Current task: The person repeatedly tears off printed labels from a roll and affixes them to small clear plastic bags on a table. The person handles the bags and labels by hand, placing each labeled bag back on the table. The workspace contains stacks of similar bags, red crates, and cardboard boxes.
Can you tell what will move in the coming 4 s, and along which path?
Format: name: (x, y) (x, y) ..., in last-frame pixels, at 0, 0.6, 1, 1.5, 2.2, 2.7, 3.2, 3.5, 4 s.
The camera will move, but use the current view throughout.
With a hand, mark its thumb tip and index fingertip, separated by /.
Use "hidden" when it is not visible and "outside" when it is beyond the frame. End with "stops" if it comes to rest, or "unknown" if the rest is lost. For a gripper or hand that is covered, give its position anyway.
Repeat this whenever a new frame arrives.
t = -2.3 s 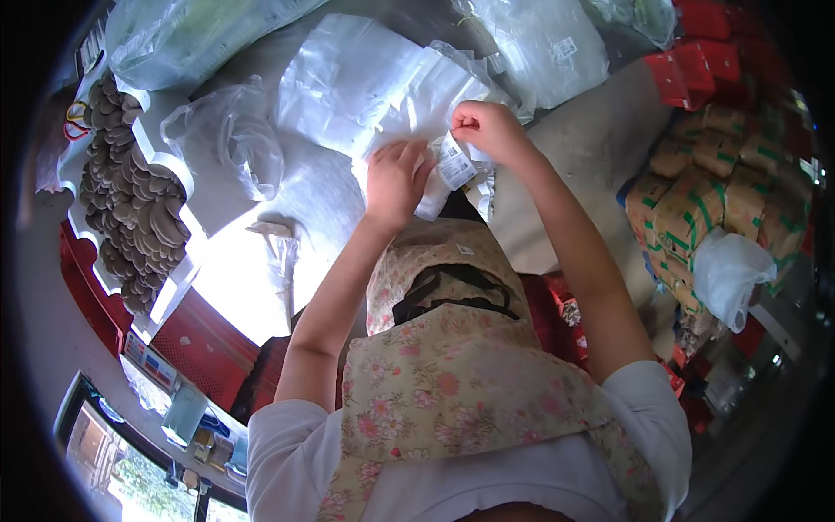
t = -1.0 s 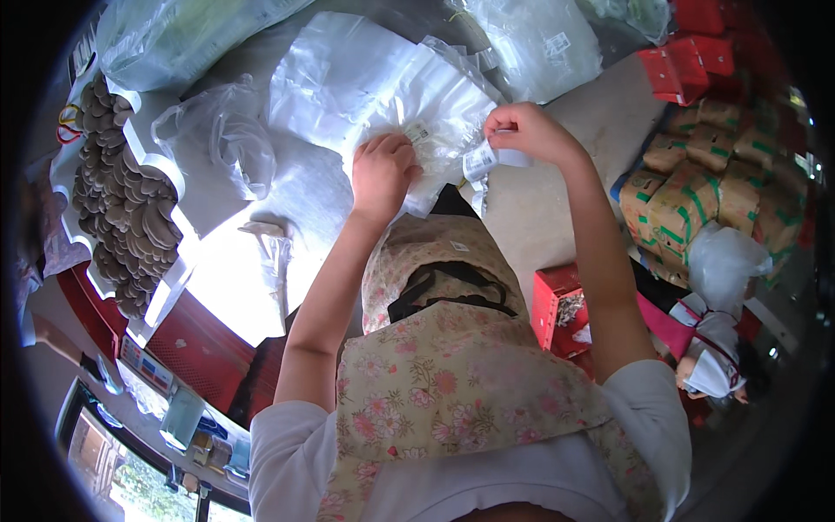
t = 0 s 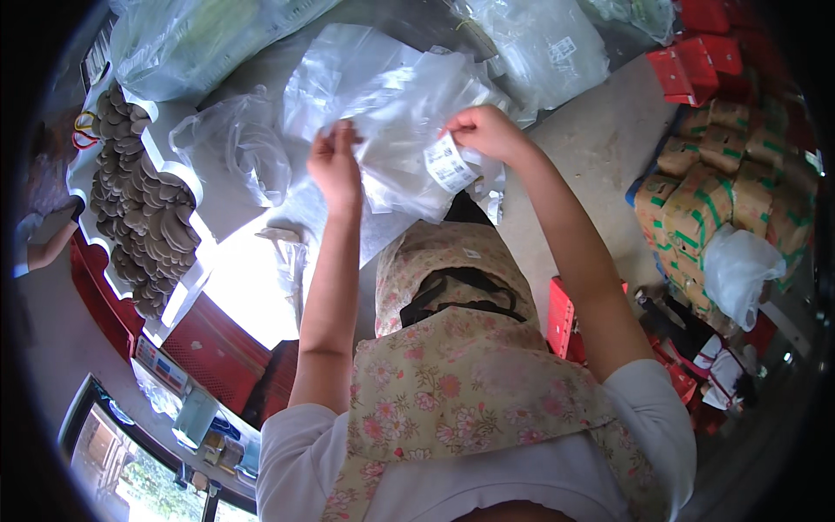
long strip of printed labels: (447, 164) (449, 162) (493, 174) (456, 166) (456, 164) (460, 163) (480, 172) (514, 179) (450, 163)
small clear plastic bag: (372, 91) (341, 89) (341, 89) hidden hidden hidden hidden hidden hidden
small clear plastic bag: (424, 137) (424, 137) (441, 128) (347, 90) hidden hidden hidden hidden hidden
small clear plastic bag: hidden hidden hidden hidden hidden (450, 111) (452, 123) (451, 130) (351, 89)
left hand: (343, 122)/(348, 122) (395, 145)/(392, 131) (428, 167)/(426, 161) (430, 167)/(433, 156) (412, 153)/(413, 137) (446, 165)/(432, 155) (425, 150)/(414, 145) (427, 177)/(422, 172) (322, 140)/(313, 129)
right hand: (453, 142)/(440, 139) (435, 127)/(442, 124) (505, 155)/(503, 151) (456, 139)/(463, 133) (446, 129)/(450, 125) (458, 140)/(458, 134) (485, 156)/(489, 147) (521, 162)/(518, 157) (440, 126)/(445, 124)

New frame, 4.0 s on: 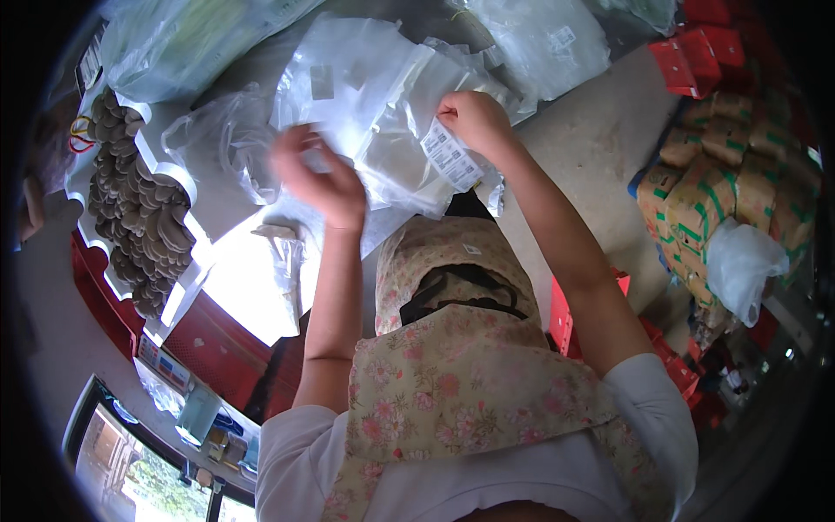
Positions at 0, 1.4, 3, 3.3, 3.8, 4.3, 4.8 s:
long strip of printed labels: (450, 155) (476, 165) (701, 304) (671, 261) (603, 178) (641, 258) (651, 350)
left hand: (316, 134)/(307, 122) (429, 164)/(434, 156) (411, 150)/(407, 147) (369, 124)/(371, 124) (514, 161)/(515, 126) (615, 268)/(621, 242) (560, 364)/(574, 351)
right hand: (439, 119)/(445, 116) (481, 139)/(486, 134) (780, 412)/(779, 417) (749, 300)/(753, 300) (634, 197)/(636, 184) (667, 275)/(674, 263) (719, 363)/(723, 363)

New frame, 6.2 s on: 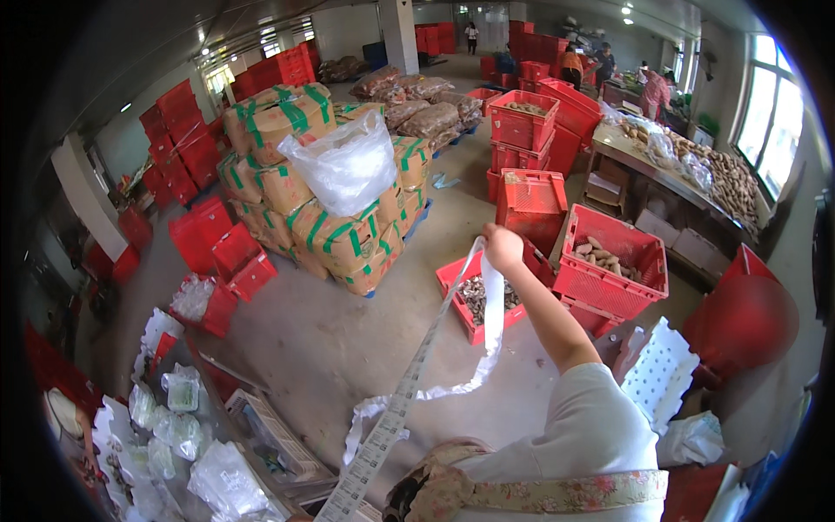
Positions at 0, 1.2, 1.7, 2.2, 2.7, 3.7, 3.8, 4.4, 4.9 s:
long strip of printed labels: (420, 359) (344, 451) (316, 433) (277, 418) (368, 418) (351, 383) (362, 391) (359, 443) (366, 451)
left hand: outside (332, 464)/(321, 460) (308, 449)/(293, 442) (270, 461)/(277, 453) (341, 467)/(345, 464) (342, 432)/(332, 421) (342, 434)/(349, 427) (342, 428)/(342, 426) (349, 432)/(348, 428)
right hand: (483, 245)/(481, 239) (336, 452)/(343, 444) (295, 435)/(295, 431) (284, 404)/(274, 395) (347, 417)/(345, 413) (355, 369)/(348, 371) (367, 369)/(363, 370) (382, 432)/(369, 418) (376, 434)/(371, 433)

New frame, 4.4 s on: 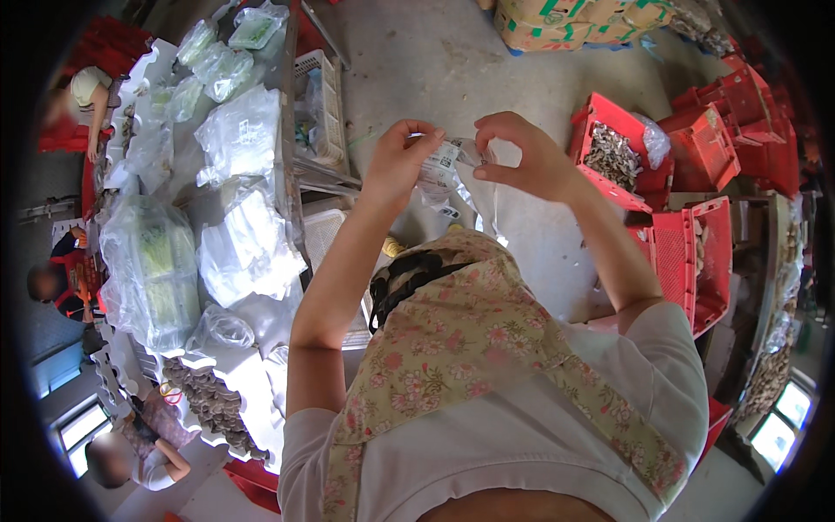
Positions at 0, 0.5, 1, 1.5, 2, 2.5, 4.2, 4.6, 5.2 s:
long strip of printed labels: (444, 163) (443, 178) (415, 179) (419, 197) (410, 212) (408, 240) (432, 68) (470, 92) (446, 120)
left hand: (441, 133)/(436, 132) (442, 143)/(442, 138) (398, 138)/(406, 139) (406, 160)/(410, 162) (406, 184)/(407, 184) (415, 210)/(416, 211) (389, 127)/(404, 112) (424, 113)/(406, 95) (420, 192)/(439, 192)
right hand: (484, 173)/(482, 147) (474, 169)/(472, 164) (498, 172)/(480, 157) (484, 170)/(480, 157) (452, 177)/(467, 165) (444, 185)/(435, 161) (641, 68)/(563, 33) (480, 77)/(463, 64) (539, 42)/(508, 26)

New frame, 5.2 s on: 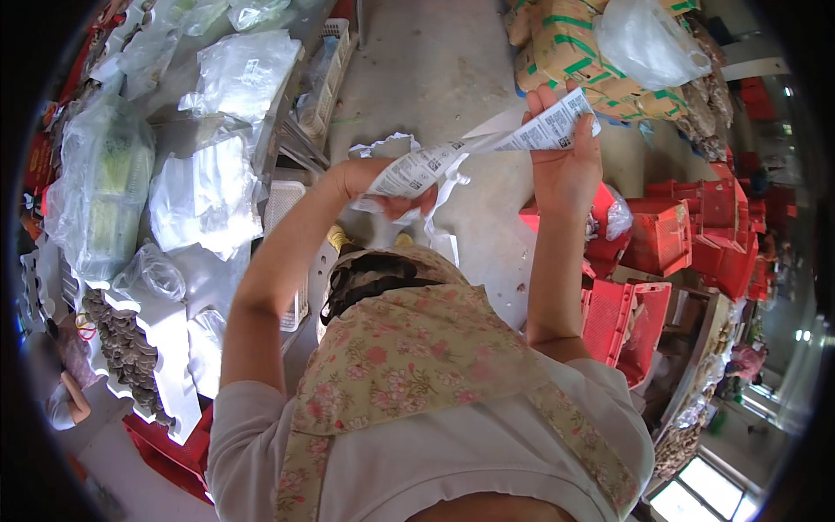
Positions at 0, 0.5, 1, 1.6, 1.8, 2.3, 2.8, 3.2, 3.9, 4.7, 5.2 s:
long strip of printed labels: (476, 144) (528, 145) (508, 162) (485, 181) (473, 172) (454, 183) (468, 211) (489, 195) (438, 230) (424, 238) (419, 238)
left hand: (420, 200)/(435, 205) (419, 99)/(422, 86) (412, 248)/(427, 224) (280, 219)/(296, 202) (274, 194)/(294, 179) (426, 195)/(434, 180) (409, 205)/(412, 207) (359, 222)/(376, 213) (435, 211)/(435, 209) (434, 212)/(426, 214) (427, 215)/(423, 216)
right hand: (592, 116)/(570, 88) (570, 128)/(553, 102) (610, 114)/(594, 88) (737, 234)/(729, 202) (726, 242)/(722, 230) (466, 180)/(482, 175) (530, 201)/(541, 203) (637, 196)/(633, 198) (448, 220)/(448, 203) (451, 240)/(455, 226) (445, 237)/(456, 231)

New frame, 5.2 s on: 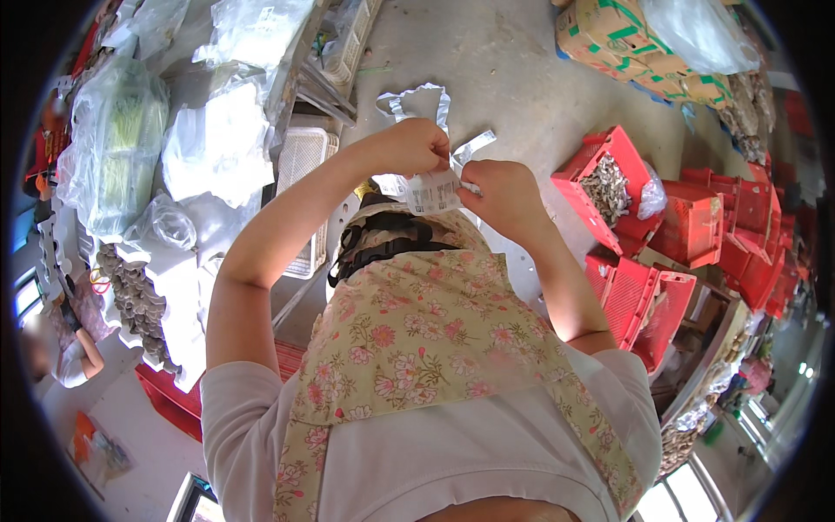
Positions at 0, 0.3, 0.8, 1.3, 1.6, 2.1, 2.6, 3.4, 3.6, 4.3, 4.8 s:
long strip of printed labels: (433, 191) (424, 191) (404, 172) (464, 160) (384, 92) (345, 132) (298, 128) (262, 162) (285, 146) (272, 144) (269, 139)
small clear plastic bag: hidden hidden hidden hidden hidden hidden (236, 137) (236, 137) (236, 137) (248, 128) (176, 169)
left hand: (444, 166)/(440, 167) (431, 153)/(432, 150) (330, 102)/(338, 93) (310, 121)/(311, 111) (323, 120)/(331, 118) (284, 137)/(281, 132) (301, 147)/(289, 139) (236, 166)/(233, 163) (214, 162)/(213, 161) (256, 160)/(252, 163) (206, 173)/(199, 170)
right hand: (462, 191)/(474, 185) (466, 195)/(475, 184) (549, 226)/(547, 212) (667, 202)/(663, 183) (524, 175)/(532, 150) (350, 140)/(357, 135) (311, 141)/(312, 146) (282, 156)/(278, 149) (289, 147)/(281, 122) (271, 145)/(268, 135) (264, 139)/(270, 130)

